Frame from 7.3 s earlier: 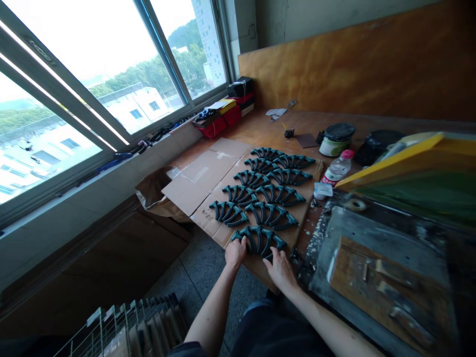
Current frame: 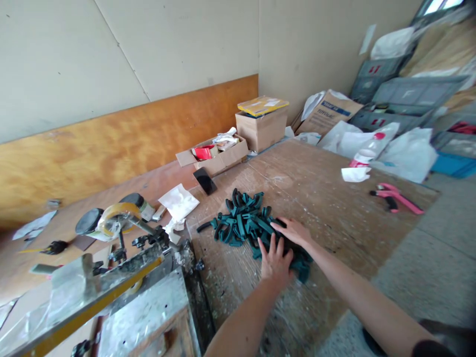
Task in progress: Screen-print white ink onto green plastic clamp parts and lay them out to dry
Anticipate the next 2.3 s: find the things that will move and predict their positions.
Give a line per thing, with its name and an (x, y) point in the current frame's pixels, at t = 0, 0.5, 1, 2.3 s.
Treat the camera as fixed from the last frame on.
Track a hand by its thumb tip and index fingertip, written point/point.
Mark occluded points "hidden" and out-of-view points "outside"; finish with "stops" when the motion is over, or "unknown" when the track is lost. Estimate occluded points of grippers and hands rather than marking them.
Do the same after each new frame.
yellow-edged screen printing frame: (82, 315) (82, 315) (82, 315) outside
pile of green clamp parts: (253, 228) (236, 236) (232, 242) (232, 242)
left hand: (296, 270)/(292, 251) (245, 293)/(250, 286) outside unknown
right hand: (271, 225)/(276, 220) (258, 253)/(255, 249) (247, 271)/(246, 245) unknown

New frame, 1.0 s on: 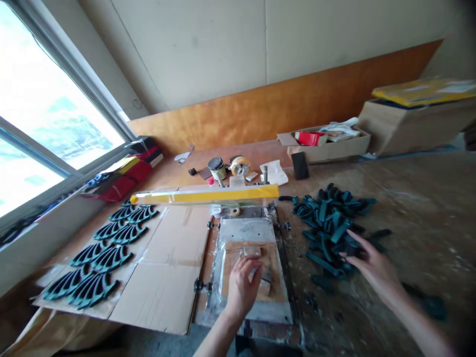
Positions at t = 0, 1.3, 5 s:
yellow-edged screen printing frame: (212, 197) (229, 265) (241, 267)
green plastic clamp part: (353, 248) hidden (137, 297)
left hand: (259, 269)/(265, 267) (176, 254)/(192, 251) (183, 263)/(195, 257)

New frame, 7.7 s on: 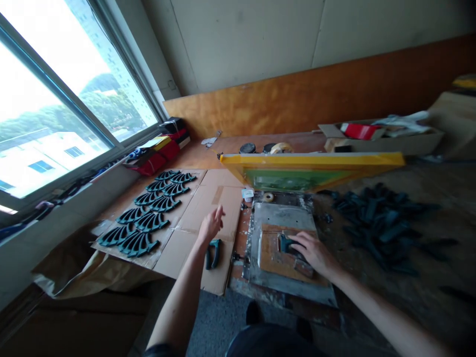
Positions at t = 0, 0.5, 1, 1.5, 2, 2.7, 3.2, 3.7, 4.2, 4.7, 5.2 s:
yellow-edged screen printing frame: (297, 173) (286, 243) (279, 251) (280, 250) (299, 178) (296, 171) (296, 171) (286, 244) (279, 248) (279, 249) (298, 194)
small ink squeegee: (288, 200) (288, 200) (287, 246) (294, 237) hidden hidden hidden (287, 197) (287, 248) (295, 248) (285, 175)
green plastic clamp part: (289, 245) hidden hidden hidden (293, 244) (201, 246) (198, 255) stops
green plastic clamp part: hidden hidden hidden hidden hidden hidden (299, 240) hidden hidden hidden (289, 243)
left hand: (220, 208)/(223, 215) (234, 222)/(242, 223) (242, 245)/(240, 237) (244, 243)/(240, 234) (226, 177)/(239, 181) (209, 245)/(213, 259) (216, 222)/(214, 230) (234, 223)/(242, 223) (242, 248)/(240, 238) (243, 247)/(240, 237) (225, 184)/(239, 187)
right hand: (295, 243)/(288, 240) (322, 226)/(312, 220) (297, 246)/(294, 252) (293, 241)/(285, 236) (305, 231)/(312, 232) (351, 237)/(357, 246) (306, 239)/(300, 235) (324, 226)/(315, 221) (299, 247)/(292, 252) (295, 249)/(287, 246) unknown

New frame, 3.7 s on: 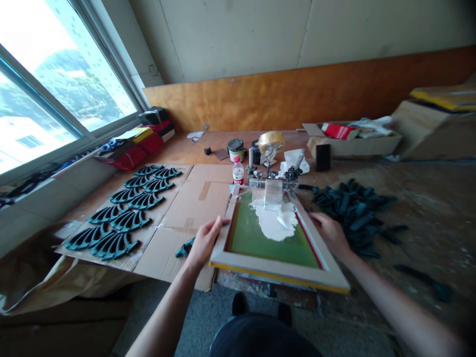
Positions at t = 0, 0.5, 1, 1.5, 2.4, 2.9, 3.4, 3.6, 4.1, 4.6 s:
yellow-edged screen printing frame: (272, 237) (265, 241) (265, 242) (285, 188) (292, 166) (292, 166) (273, 236) (265, 241) stops
small ink squeegee: (274, 191) (273, 241) (281, 240) (274, 169) (274, 169) (274, 169) (274, 169) (270, 204) (276, 234) (269, 202)
green plastic clamp part: hidden hidden hidden (276, 236) (164, 263) (176, 260) stops
left hand: (222, 218)/(230, 218) (230, 243)/(227, 233) (231, 241)/(227, 232) (213, 178)/(228, 182) (175, 257)/(179, 266) (197, 218)/(198, 223) (219, 215)/(228, 216) (231, 239)/(225, 229) (229, 240)/(227, 232) (229, 234)/(225, 226)
right hand: (307, 218)/(299, 213) (284, 238)/(278, 244) (280, 241)/(273, 239) unknown

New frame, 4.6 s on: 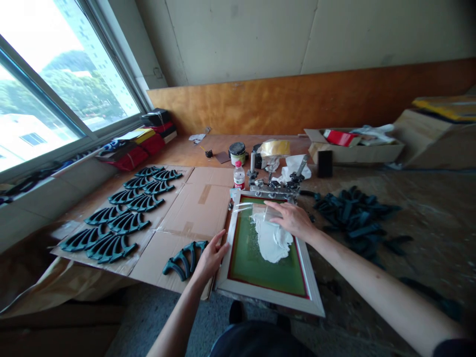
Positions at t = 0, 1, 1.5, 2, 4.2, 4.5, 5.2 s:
yellow-edged screen printing frame: (266, 249) (291, 173) (291, 173) (291, 173) (302, 175) (273, 239) (267, 248)
small ink squeegee: (272, 211) hidden hidden hidden hidden (276, 197) (276, 229)
green plastic clamp part: (202, 247) (202, 247) (202, 247) (206, 251) (201, 169) stops
green plastic clamp part: (193, 255) (193, 255) (193, 255) (198, 254) (196, 169) stops
green plastic clamp part: (184, 261) (184, 261) (184, 261) (189, 258) (190, 169) stops
green plastic clamp part: (174, 267) (174, 267) (174, 267) (181, 263) (186, 170) stops
green plastic clamp part: hidden (227, 254) (164, 275) (165, 273) (180, 170) stops
green plastic clamp part: hidden hidden hidden (290, 237) (268, 245) hidden hidden
left hand: (229, 242)/(225, 232) (228, 251)/(233, 259) (172, 267)/(173, 280) (200, 263)/(187, 258) (220, 165)/(228, 185) (225, 211)/(232, 214) (230, 241)/(229, 233)
right hand: (272, 219)/(266, 204) (305, 239)/(297, 237) unknown

